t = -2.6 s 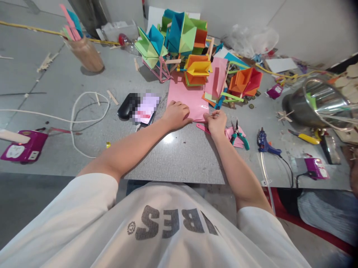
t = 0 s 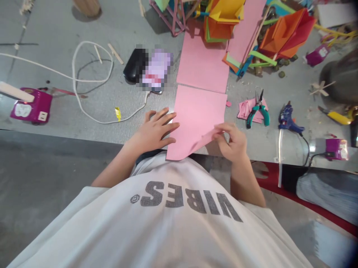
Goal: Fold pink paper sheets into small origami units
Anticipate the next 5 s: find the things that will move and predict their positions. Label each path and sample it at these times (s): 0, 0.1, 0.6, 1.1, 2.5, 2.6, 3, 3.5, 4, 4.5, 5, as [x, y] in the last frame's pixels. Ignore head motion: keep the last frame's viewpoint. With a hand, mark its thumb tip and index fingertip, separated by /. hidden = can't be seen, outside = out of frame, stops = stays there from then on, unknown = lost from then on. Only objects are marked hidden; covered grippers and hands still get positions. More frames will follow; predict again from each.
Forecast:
pink paper sheet: [197, 121] [197, 120] [193, 115] [192, 115] [198, 135] [199, 132] [186, 116] [181, 117] stops
left hand: [174, 139]/[178, 127] [175, 139]/[177, 124] [172, 137]/[176, 122] [171, 138]/[176, 123] [179, 142]/[182, 143] [182, 143]/[185, 138] [181, 142]/[172, 129] [168, 123]/[162, 123] [178, 130]/[183, 127] [179, 129]/[183, 125] [184, 133]/[183, 126]
right hand: [215, 133]/[212, 127] [204, 125]/[201, 111] [184, 111]/[182, 108] [181, 110]/[180, 105] [198, 147]/[196, 143] [201, 139]/[196, 133] [190, 131]/[187, 120] [186, 133]/[184, 126] [185, 131]/[185, 122] [188, 135]/[186, 119] [201, 142]/[195, 125]

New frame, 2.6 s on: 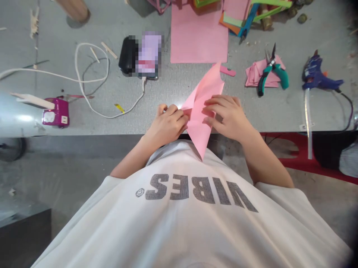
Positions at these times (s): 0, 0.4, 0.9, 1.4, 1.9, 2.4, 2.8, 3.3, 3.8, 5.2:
pink paper sheet: [202, 110] [186, 97] [181, 99] [183, 100] [183, 98] stops
left hand: [185, 124]/[189, 120] [186, 124]/[175, 113] [169, 107]/[163, 109] [180, 112]/[185, 108] [181, 111]/[185, 107] [187, 114]/[186, 108] [190, 114]/[186, 105] stops
right hand: [205, 117]/[200, 113] [192, 111]/[188, 100] [189, 114]/[186, 107] [188, 113]/[187, 104] [191, 115]/[187, 100] [207, 121]/[198, 104] [213, 117]/[210, 93] [213, 118]/[210, 96] [213, 118]/[210, 94] [215, 118]/[211, 97]

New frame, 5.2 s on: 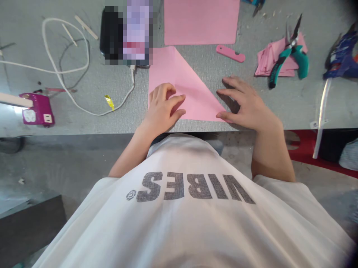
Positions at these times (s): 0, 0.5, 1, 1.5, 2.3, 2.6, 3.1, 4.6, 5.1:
pink paper sheet: [178, 89] [178, 90] [178, 90] [177, 91] [183, 93] [182, 91] [180, 90] [184, 93] [192, 62]
left hand: [190, 111]/[185, 101] [189, 112]/[186, 100] [188, 109]/[185, 101] [185, 111]/[187, 101] [185, 110]/[188, 101] [184, 111]/[188, 102] [184, 111]/[185, 101] [182, 110]/[186, 103] [153, 91]/[131, 77]
right hand: [216, 115]/[213, 90] [222, 119]/[221, 91] [232, 120]/[235, 94] [196, 111]/[184, 95] [196, 81]/[186, 72] [212, 100]/[201, 93] [241, 130]/[223, 124] [208, 90]/[209, 78] [205, 49]/[216, 50]

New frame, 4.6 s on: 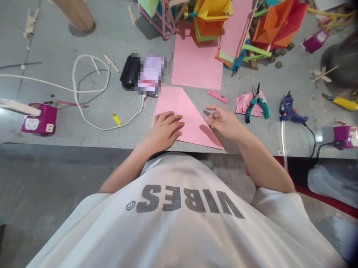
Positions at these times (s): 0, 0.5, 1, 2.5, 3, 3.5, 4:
pink paper sheet: [183, 119] [192, 99] [208, 83] [229, 58] [195, 135] [198, 133] [197, 132]
left hand: [181, 132]/[184, 127] [161, 117]/[143, 103] [199, 90]/[193, 96] [172, 83]/[175, 88] [180, 146]/[185, 148] [178, 135]/[181, 126] [177, 135]/[177, 117]
right hand: [203, 119]/[203, 110] [202, 93]/[208, 94] [229, 77]/[226, 83] [237, 87]/[242, 88] [243, 127]/[232, 124] [188, 138]/[182, 121] [188, 138]/[185, 116]

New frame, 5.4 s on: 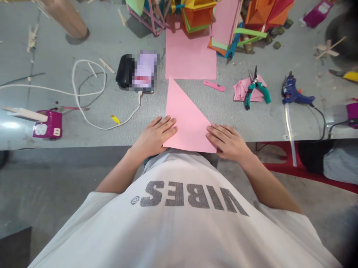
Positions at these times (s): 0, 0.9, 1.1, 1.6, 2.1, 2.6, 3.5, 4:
pink paper sheet: [187, 125] [186, 109] [186, 109] [185, 108] [184, 108] [186, 107] stops
left hand: [169, 142]/[178, 130] [167, 120]/[163, 122] [168, 119]/[164, 120] [173, 119]/[169, 105] [174, 122]/[174, 116] [180, 126]/[184, 117] [189, 123]/[197, 112] [188, 123]/[198, 111]
right hand: [211, 144]/[204, 135] [219, 119]/[218, 125] [217, 120]/[220, 111] [203, 136]/[194, 129] [198, 140]/[193, 125] [196, 144]/[193, 124] [199, 144]/[199, 118] [209, 144]/[207, 121]

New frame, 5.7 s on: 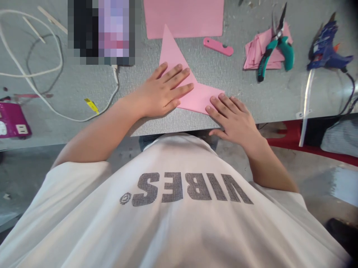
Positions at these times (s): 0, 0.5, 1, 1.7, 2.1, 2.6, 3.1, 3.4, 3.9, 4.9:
pink paper sheet: [182, 82] [184, 84] [180, 92] [180, 96] [180, 95] [180, 96] [181, 97] [182, 97] [181, 97] [192, 96]
bunch of loose pink paper sheets: hidden hidden hidden hidden hidden outside outside [86, 124] [78, 121] outside
left hand: [179, 102]/[194, 86] [172, 110]/[181, 89] [169, 108]/[177, 91] [171, 113]/[173, 94] [171, 112]/[173, 92] [170, 113]/[171, 88] [172, 117]/[163, 102] [139, 138]/[129, 122] [106, 142]/[109, 126] [3, 80]/[24, 78]
right hand: [207, 136]/[206, 105] [207, 136]/[204, 108] [185, 128]/[183, 104] [181, 128]/[173, 112] [180, 127]/[174, 112] [181, 127]/[175, 113] [182, 126]/[176, 113] [182, 125]/[177, 114] [181, 125]/[177, 113] [177, 117]/[180, 110]

